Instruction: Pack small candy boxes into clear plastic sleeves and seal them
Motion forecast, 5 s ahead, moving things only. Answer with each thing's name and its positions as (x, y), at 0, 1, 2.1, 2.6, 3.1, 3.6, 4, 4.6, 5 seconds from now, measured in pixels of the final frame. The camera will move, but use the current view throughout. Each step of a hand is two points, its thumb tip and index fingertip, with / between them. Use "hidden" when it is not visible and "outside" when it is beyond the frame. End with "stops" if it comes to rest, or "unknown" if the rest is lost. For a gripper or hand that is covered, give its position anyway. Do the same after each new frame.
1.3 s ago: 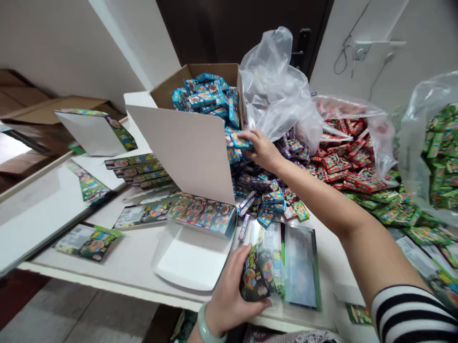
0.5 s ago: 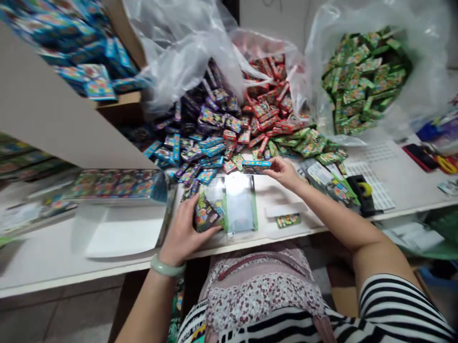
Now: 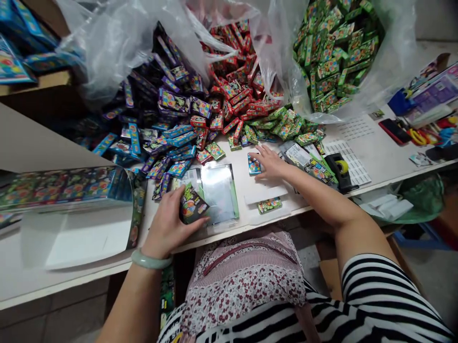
printed plastic sleeve: (192, 205) (192, 206) (213, 212) (219, 242) (221, 242) (217, 246) (210, 250) (207, 254) (209, 253)
blue candy box: (254, 164) (249, 163) (222, 206) (210, 214) (214, 214) (211, 220) (205, 223) (202, 231) (205, 227)
left hand: (205, 214)/(187, 184) (205, 217)/(188, 187) (222, 230)/(206, 193) (207, 226)/(191, 209) (206, 232)/(180, 216) (193, 229)/(196, 224) (194, 228)/(194, 226) (189, 236)/(192, 236) (195, 238)/(199, 236)
right hand: (258, 178)/(252, 153) (252, 176)/(250, 156) (227, 228)/(203, 198) (222, 217)/(215, 211) (234, 217)/(235, 200) (226, 218)/(225, 217) (216, 225)/(220, 220) (213, 233)/(216, 228) (219, 227)/(219, 225)

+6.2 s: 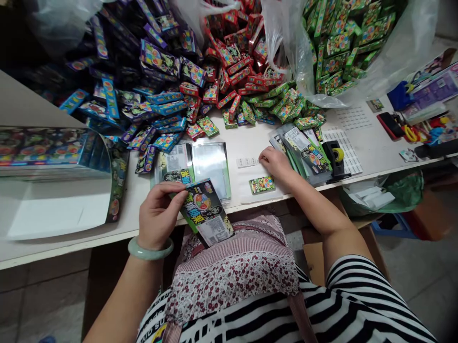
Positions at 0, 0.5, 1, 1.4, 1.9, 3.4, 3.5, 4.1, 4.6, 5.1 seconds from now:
printed plastic sleeve: (207, 213) (209, 214) (203, 217) (203, 217) outside hidden hidden hidden hidden hidden
printed plastic sleeve: hidden hidden hidden hidden hidden (220, 178) (208, 180) (197, 182) (184, 169) (188, 179)
left hand: (187, 192)/(182, 191) (193, 192)/(192, 191) (184, 191)/(190, 192) (195, 192)/(183, 188) outside/(2, 235) (206, 174)/(209, 169) (194, 177)/(193, 176) (176, 189)/(181, 184) (170, 184)/(174, 171) (174, 179)/(183, 174)
right hand: (262, 160)/(259, 161) (216, 181)/(220, 183) (201, 184)/(200, 188) (198, 185)/(198, 186) (198, 173)/(201, 172) (201, 125)/(205, 136) (211, 117)/(213, 123) (201, 178)/(201, 175) (191, 161)/(190, 158) (199, 191)/(207, 186)

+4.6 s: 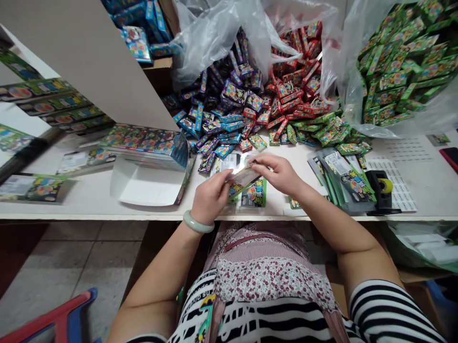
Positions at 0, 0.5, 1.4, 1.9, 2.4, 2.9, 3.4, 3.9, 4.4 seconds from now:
printed plastic sleeve: (243, 173) (241, 182) (253, 213) (252, 220) (249, 219) (247, 221) (250, 224) (251, 217) (252, 216)
left hand: (230, 183)/(233, 173) (233, 179)/(236, 177) (243, 201)/(237, 177) (235, 193)/(236, 197) (239, 197)/(236, 195) (237, 194)/(235, 201) (241, 206)/(240, 203) (238, 194)/(234, 190) (239, 195)/(234, 189)
right hand: (254, 168)/(250, 166) (248, 193)/(252, 190) (264, 196)/(269, 176) (266, 194)/(263, 196) (260, 197)/(259, 196) (255, 195)/(258, 198) (258, 202)/(258, 203) (310, 196)/(303, 187) (298, 175)/(296, 175)

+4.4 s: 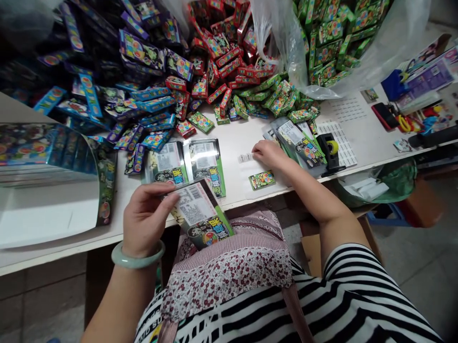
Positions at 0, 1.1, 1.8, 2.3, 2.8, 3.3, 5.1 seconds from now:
printed plastic sleeve: (203, 214) (197, 219) (200, 218) (164, 184) (180, 183) (192, 182) (169, 177)
green candy box: hidden hidden hidden (237, 107) (237, 146) (240, 147) hidden
left hand: (178, 195)/(169, 190) (177, 191)/(182, 190) (189, 195)/(184, 184) (119, 179)/(105, 172) unknown
right hand: (254, 154)/(253, 154) (182, 184)/(188, 184) (194, 181)/(196, 184) (242, 117)/(241, 111) (247, 147)/(250, 144) (245, 157)/(228, 140) (221, 120)/(223, 124)

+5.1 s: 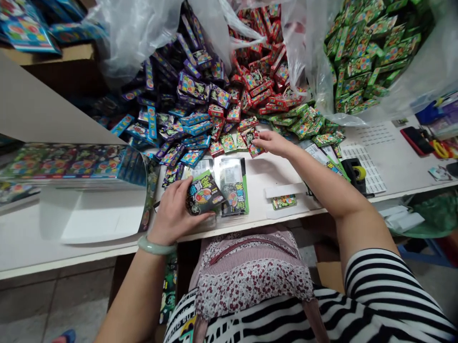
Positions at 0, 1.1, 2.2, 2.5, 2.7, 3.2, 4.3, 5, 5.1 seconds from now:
printed plastic sleeve: (205, 193) (214, 193) (214, 198) (210, 197) (209, 195) (210, 197) (214, 198) (218, 200) (219, 201)
red candy box: (253, 142) (258, 164) hidden hidden hidden hidden hidden hidden hidden
purple candy box: hidden hidden hidden (254, 143) (258, 150) (263, 166) (267, 167) (240, 196) (240, 196)
left hand: (213, 211)/(195, 176) (221, 211)/(207, 176) (222, 215)/(208, 180) (217, 213)/(202, 179) (217, 211)/(202, 177) (218, 214)/(203, 179) (220, 214)/(207, 180) (221, 218)/(208, 183) (222, 218)/(210, 184)
right hand: (252, 144)/(253, 147) (259, 181)/(251, 159) (247, 160)/(241, 151) (256, 154)/(256, 138) (261, 161)/(266, 149) (266, 169)/(267, 162) (274, 179)/(262, 161) (244, 210)/(229, 187) (243, 213)/(228, 188)

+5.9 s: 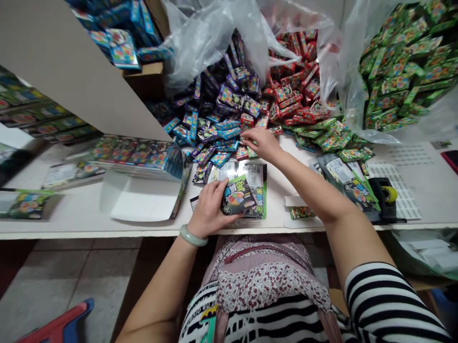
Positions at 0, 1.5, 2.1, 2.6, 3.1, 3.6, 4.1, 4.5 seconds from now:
printed plastic sleeve: (238, 196) (240, 197) (240, 199) (246, 203) (253, 223) (241, 238) (246, 240) (240, 242)
blue candy box: (228, 146) (284, 167) (265, 190) (261, 202) (253, 196) (237, 210) (243, 212) (238, 217)
left hand: (239, 213)/(227, 179) (243, 214)/(233, 179) (242, 220)/(234, 182) (246, 219)/(237, 184) (243, 211)/(231, 192) (226, 220)/(227, 210) (232, 212)/(230, 211) (229, 215)/(227, 220)
right hand: (245, 143)/(240, 138) (282, 181)/(280, 160) (272, 201)/(257, 182) (265, 217)/(250, 187) (265, 203)/(263, 193) (253, 212)/(253, 208) (251, 213)/(254, 209) (246, 214)/(250, 214)

